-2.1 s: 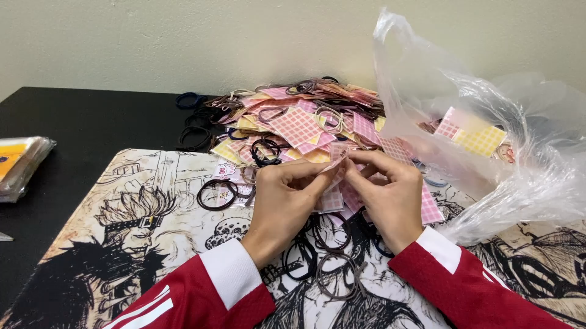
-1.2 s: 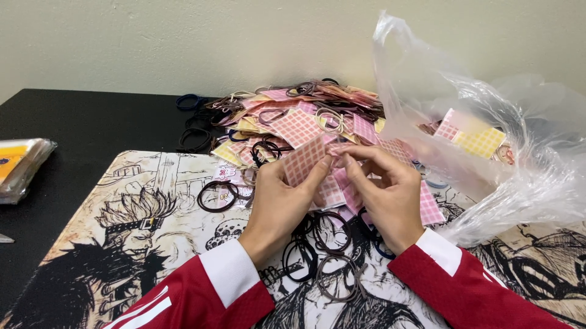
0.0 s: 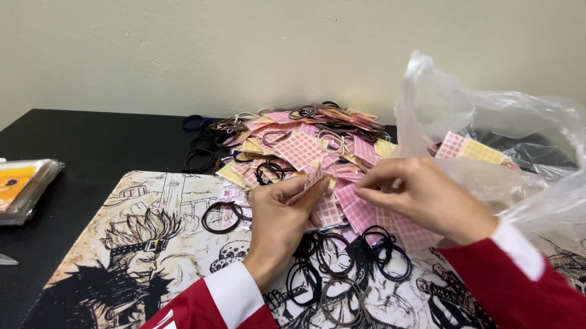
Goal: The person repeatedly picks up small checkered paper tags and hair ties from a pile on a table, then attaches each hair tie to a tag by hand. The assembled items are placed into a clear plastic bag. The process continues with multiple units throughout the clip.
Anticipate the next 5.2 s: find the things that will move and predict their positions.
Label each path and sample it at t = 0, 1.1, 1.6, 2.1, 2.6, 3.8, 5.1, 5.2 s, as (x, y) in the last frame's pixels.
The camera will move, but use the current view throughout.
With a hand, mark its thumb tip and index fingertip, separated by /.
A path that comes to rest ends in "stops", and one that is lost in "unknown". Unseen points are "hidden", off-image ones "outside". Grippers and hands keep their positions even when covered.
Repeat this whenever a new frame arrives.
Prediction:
beige hair tie: hidden (359, 164) (354, 161) (355, 254) (352, 246) (342, 189) (351, 182) (351, 181)
left hand: (332, 186)/(333, 177) (330, 194)/(335, 181) (327, 185)/(332, 185) (328, 186)/(331, 182) (329, 187)/(330, 183) (334, 199)/(333, 182) stops
right hand: (362, 200)/(357, 195) (369, 178)/(370, 171) (363, 169)/(363, 165) (353, 253)/(356, 238) (349, 227)/(357, 235) (338, 192)/(336, 179) (330, 184)/(333, 174) (329, 185)/(332, 175)

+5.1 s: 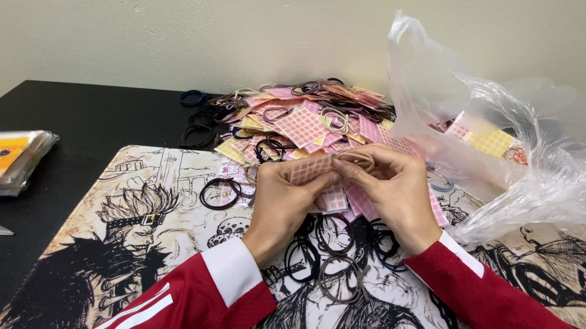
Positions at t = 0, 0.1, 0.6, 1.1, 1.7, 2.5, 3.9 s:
pink checkered packet: (311, 169) (311, 169) (315, 169) (313, 169) (308, 170) (336, 160) (341, 159)
left hand: (342, 178)/(339, 158) (340, 178)/(336, 157) (344, 179)/(336, 152) (350, 181)/(346, 160) (337, 176)/(338, 168) (339, 161)/(342, 161) (334, 156)/(332, 145)
right hand: (332, 162)/(336, 152) (331, 163)/(335, 152) (337, 159)/(342, 156) (340, 157)/(345, 152) (336, 164)/(329, 164) (346, 158)/(347, 179) (329, 171)/(323, 160)

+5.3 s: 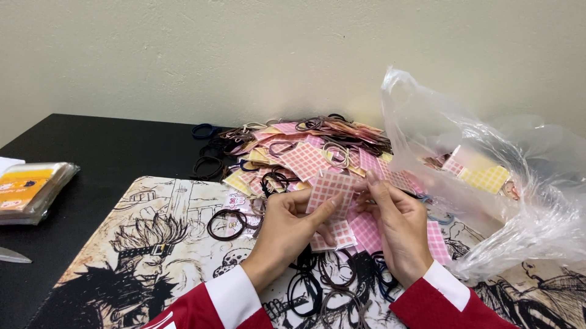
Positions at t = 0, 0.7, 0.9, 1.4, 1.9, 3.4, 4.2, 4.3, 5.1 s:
pink checkered packet: (331, 195) (331, 195) (333, 196) (334, 197) (331, 195) (327, 205) (338, 213) (338, 213) (338, 202)
left hand: (339, 204)/(345, 200) (341, 204)/(348, 198) (343, 203)/(350, 195) (342, 202)/(350, 197) (340, 199)/(347, 195) (334, 193)/(338, 201) (351, 222)/(355, 216) (352, 226)/(356, 216) (344, 210)/(349, 197)
right hand: (371, 181)/(356, 186) (359, 193)/(357, 181) (359, 194)/(358, 182) (356, 195)/(356, 182) (355, 196)/(356, 185) (338, 206)/(331, 183) (349, 219)/(341, 198) (349, 219)/(342, 200) (384, 166)/(371, 168)

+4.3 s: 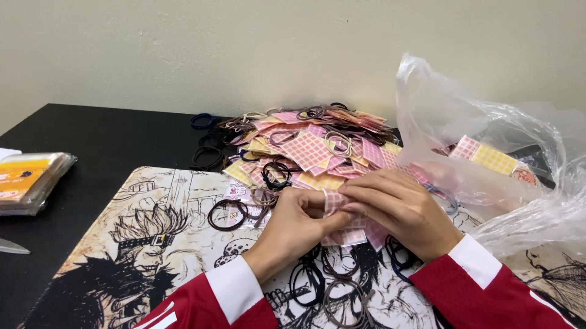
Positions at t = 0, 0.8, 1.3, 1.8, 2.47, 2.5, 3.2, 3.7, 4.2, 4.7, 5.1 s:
pink checkered packet: (341, 205) (341, 193) (337, 190) (336, 190) (337, 191) (337, 191) (330, 195) stops
left hand: (355, 218)/(359, 207) (347, 202)/(352, 189) (347, 200)/(351, 186) (348, 198)/(351, 186) (347, 200)/(350, 189) (348, 200)/(350, 188) (345, 195)/(339, 202) (347, 190)/(345, 199) (333, 180)/(338, 198) (337, 181)/(346, 194) (329, 180)/(342, 187)
right hand: (352, 211)/(345, 191) (389, 156)/(375, 158) (374, 169)/(368, 168) (367, 176)/(362, 171) (367, 182)/(361, 174) (366, 182)/(361, 175) (354, 188)/(350, 187) (353, 184)/(347, 186) (356, 185)/(352, 189) stops

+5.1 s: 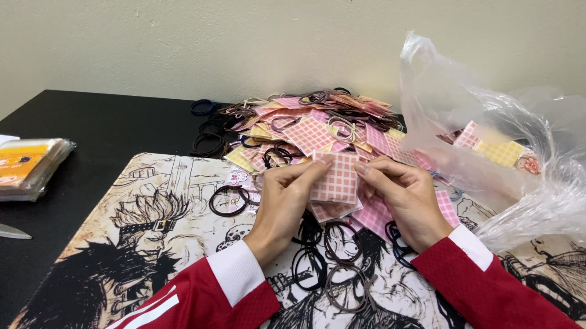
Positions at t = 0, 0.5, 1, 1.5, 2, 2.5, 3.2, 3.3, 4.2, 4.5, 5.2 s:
pink checkered packet: (334, 178) (335, 178) (337, 171) (466, 113) (468, 115) (436, 140) (472, 148) (474, 151) (492, 159) stops
pink checkered packet: (336, 210) (336, 210) (336, 210) (336, 210) (336, 210) (336, 210) (336, 210) (336, 210) (328, 183) (332, 181) (354, 162)
left hand: (332, 165)/(345, 171) (323, 159)/(336, 167) (309, 156)/(326, 176) (309, 152)/(329, 151) (313, 150)/(333, 149) (315, 154)/(336, 152) (318, 154)/(339, 156) (319, 154)/(339, 157) (313, 161)/(333, 155) (314, 165)/(327, 146) (348, 181)/(334, 133)
right hand: (360, 169)/(356, 174) (363, 168)/(357, 173) (362, 165)/(357, 163) (481, 108)/(480, 97) (485, 104)/(492, 102) (437, 134)/(444, 135) (455, 160)/(455, 147) (459, 162)/(456, 149) (337, 200)/(331, 179) (323, 212)/(324, 162) (377, 166)/(372, 159)

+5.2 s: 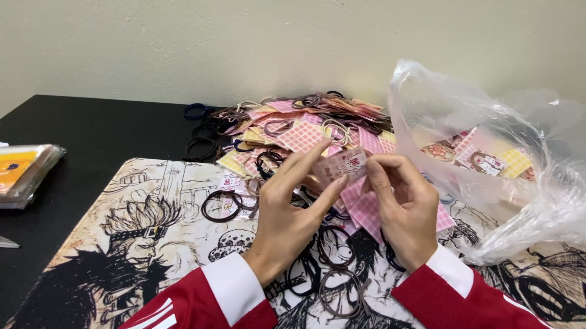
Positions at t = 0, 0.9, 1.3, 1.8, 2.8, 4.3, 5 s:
pink checkered packet: (342, 168) (331, 182) (331, 179) (331, 178) (342, 191) (343, 196) (344, 184)
left hand: (340, 185)/(325, 137) (348, 189)/(341, 149) (331, 185)/(331, 158) (339, 180)/(343, 161) (347, 187)/(355, 177) (345, 197)/(346, 176) (337, 188)/(341, 161)
right hand: (369, 170)/(363, 162) (328, 210)/(334, 176) (341, 192)/(345, 157) (347, 185)/(354, 153) (348, 188)/(349, 164) (349, 192)/(352, 174) (377, 172)/(374, 158)

